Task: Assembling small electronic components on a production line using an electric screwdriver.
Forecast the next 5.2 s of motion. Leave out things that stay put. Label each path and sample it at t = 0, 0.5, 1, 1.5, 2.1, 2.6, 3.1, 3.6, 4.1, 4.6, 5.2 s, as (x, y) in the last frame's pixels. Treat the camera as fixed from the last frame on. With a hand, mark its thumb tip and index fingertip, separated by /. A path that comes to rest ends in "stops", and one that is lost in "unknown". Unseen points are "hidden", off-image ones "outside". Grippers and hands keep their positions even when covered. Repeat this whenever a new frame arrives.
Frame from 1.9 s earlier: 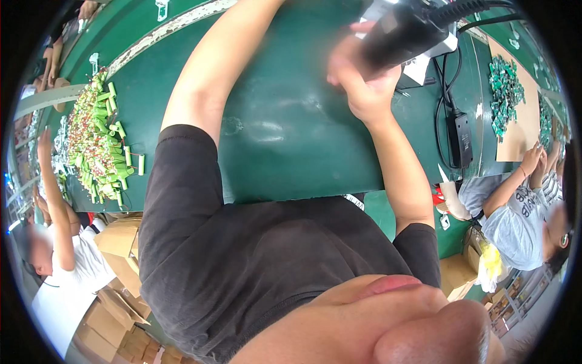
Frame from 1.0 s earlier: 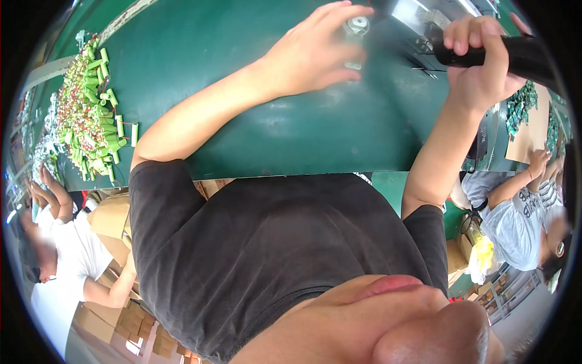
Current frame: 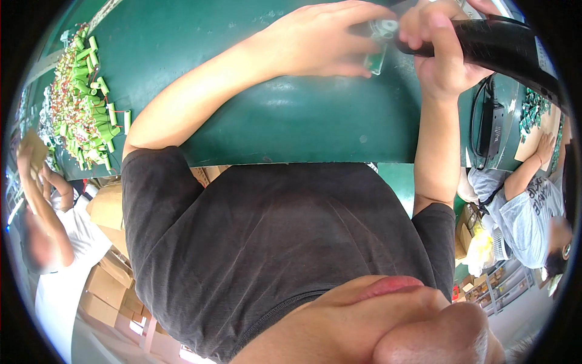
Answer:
black electric screwdriver: (486, 44) (493, 51) outside outside (555, 108) hidden (490, 43) (478, 38) (479, 19) (479, 22) (554, 99)
clear plastic housing with green circuit board: hidden hidden hidden hidden outside (369, 37) (370, 41) (372, 42) hidden hidden hidden
right hand: (437, 15)/outside (441, 20)/(483, 6) (377, 0)/outside (352, 12)/outside (536, 65)/(533, 62) (518, 33)/(517, 28) (445, 9)/outside (398, 3)/outside outside (400, 0)/outside unknown

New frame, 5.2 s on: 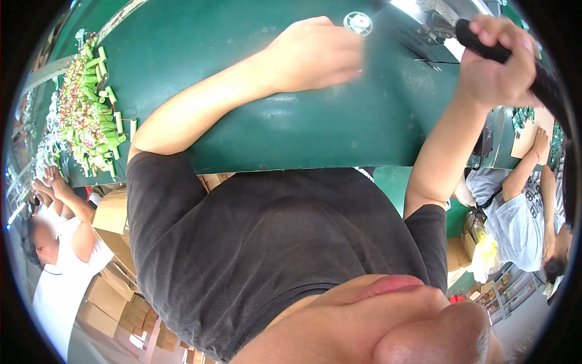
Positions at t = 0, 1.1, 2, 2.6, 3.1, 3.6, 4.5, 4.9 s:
black electric screwdriver: (535, 77) (453, 35) (446, 36) (448, 17) (493, 36) (488, 35) (478, 34) (453, 21)
clear plastic housing with green circuit board: (357, 35) (358, 49) (356, 49) hidden hidden hidden hidden hidden
left hand: (351, 68)/(351, 62) (345, 74)/(350, 54) (346, 75)/(349, 54) outside unknown
right hand: (521, 45)/(505, 40) (401, 12)/outside (388, 15)/outside (383, 4)/outside (452, 13)/outside unknown

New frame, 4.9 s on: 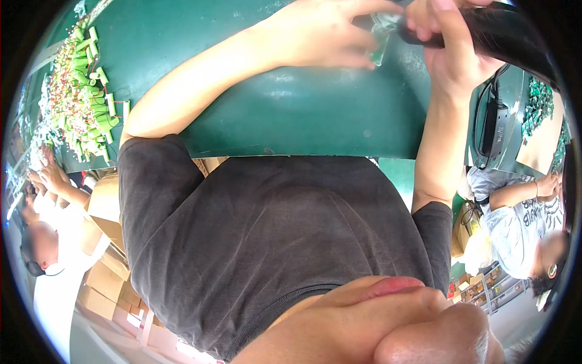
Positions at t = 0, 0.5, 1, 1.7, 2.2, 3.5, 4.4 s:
black electric screwdriver: (496, 33) (506, 41) hidden outside (540, 76) (499, 42) (490, 26)
clear plastic housing with green circuit board: (382, 38) (382, 37) (365, 4) hidden hidden hidden hidden
clear plastic housing with green circuit board: hidden hidden hidden hidden hidden (379, 36) outside
left hand: (366, 63)/(370, 45) (369, 61)/(371, 39) (365, 18)/outside unknown
right hand: (439, 1)/outside (465, 10)/(488, 8) unknown

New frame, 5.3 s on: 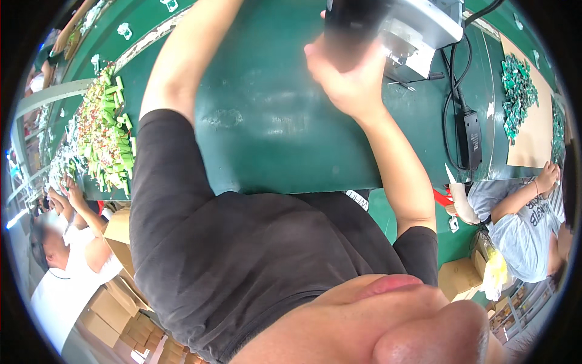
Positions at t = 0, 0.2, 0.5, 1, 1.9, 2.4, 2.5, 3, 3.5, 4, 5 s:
black electric screwdriver: (355, 20) (424, 24) (509, 68) (430, 46) (389, 39) (392, 46) (400, 42) (401, 46) stops
clear plastic housing with green circuit board: hidden hidden (325, 96) (330, 86) stops
left hand: outside (275, 3)/outside (301, 98)/(318, 97) (328, 113)/(323, 94) (327, 112)/(329, 97) (331, 109)/(334, 91) (331, 108)/(334, 86) stops
right hand: (311, 49)/(322, 26) (355, 30)/(368, 22) (477, 30)/(469, 27) (382, 37)/outside (334, 43)/(365, 6) (327, 62)/(342, 19) (332, 59)/(353, 15) (337, 51)/(370, 7) (341, 51)/(372, 6) (344, 47)/outside (345, 48)/(374, 0)

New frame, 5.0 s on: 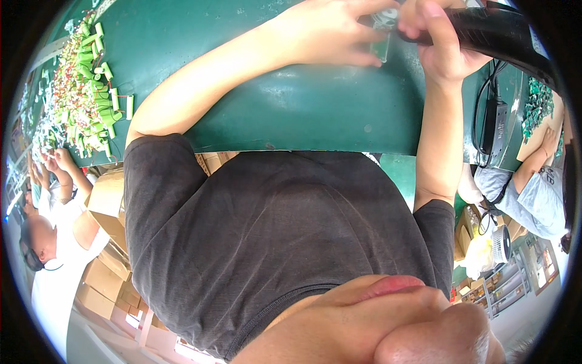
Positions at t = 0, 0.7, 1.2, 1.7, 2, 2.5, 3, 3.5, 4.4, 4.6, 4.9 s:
black electric screwdriver: (486, 33) (508, 43) (525, 53) (485, 23) (481, 16) outside hidden hidden (488, 28) (482, 25) (508, 46)
clear plastic housing with green circuit board: hidden hidden hidden hidden hidden hidden outside (380, 14) (381, 33) (381, 32) (377, 14)

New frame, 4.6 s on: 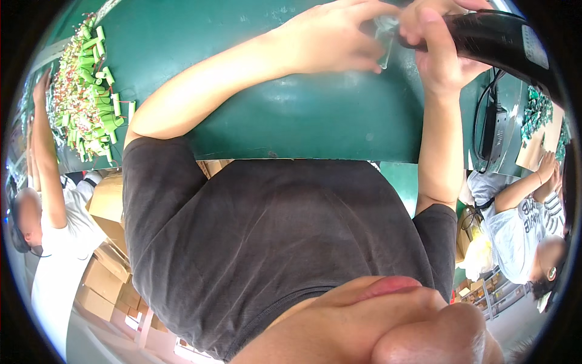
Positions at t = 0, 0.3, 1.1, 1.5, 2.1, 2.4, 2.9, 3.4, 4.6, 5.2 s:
black electric screwdriver: (486, 40) (511, 61) (527, 60) hidden (505, 49) (498, 41) (490, 47) (473, 5) hidden (502, 52)
clear plastic housing with green circuit board: (385, 42) (381, 24) hidden hidden hidden hidden hidden hidden hidden hidden
left hand: (375, 68)/(377, 53) (365, 47)/(368, 33) unknown
right hand: (426, 14)/(463, 2) (446, 16)/(485, 11) unknown

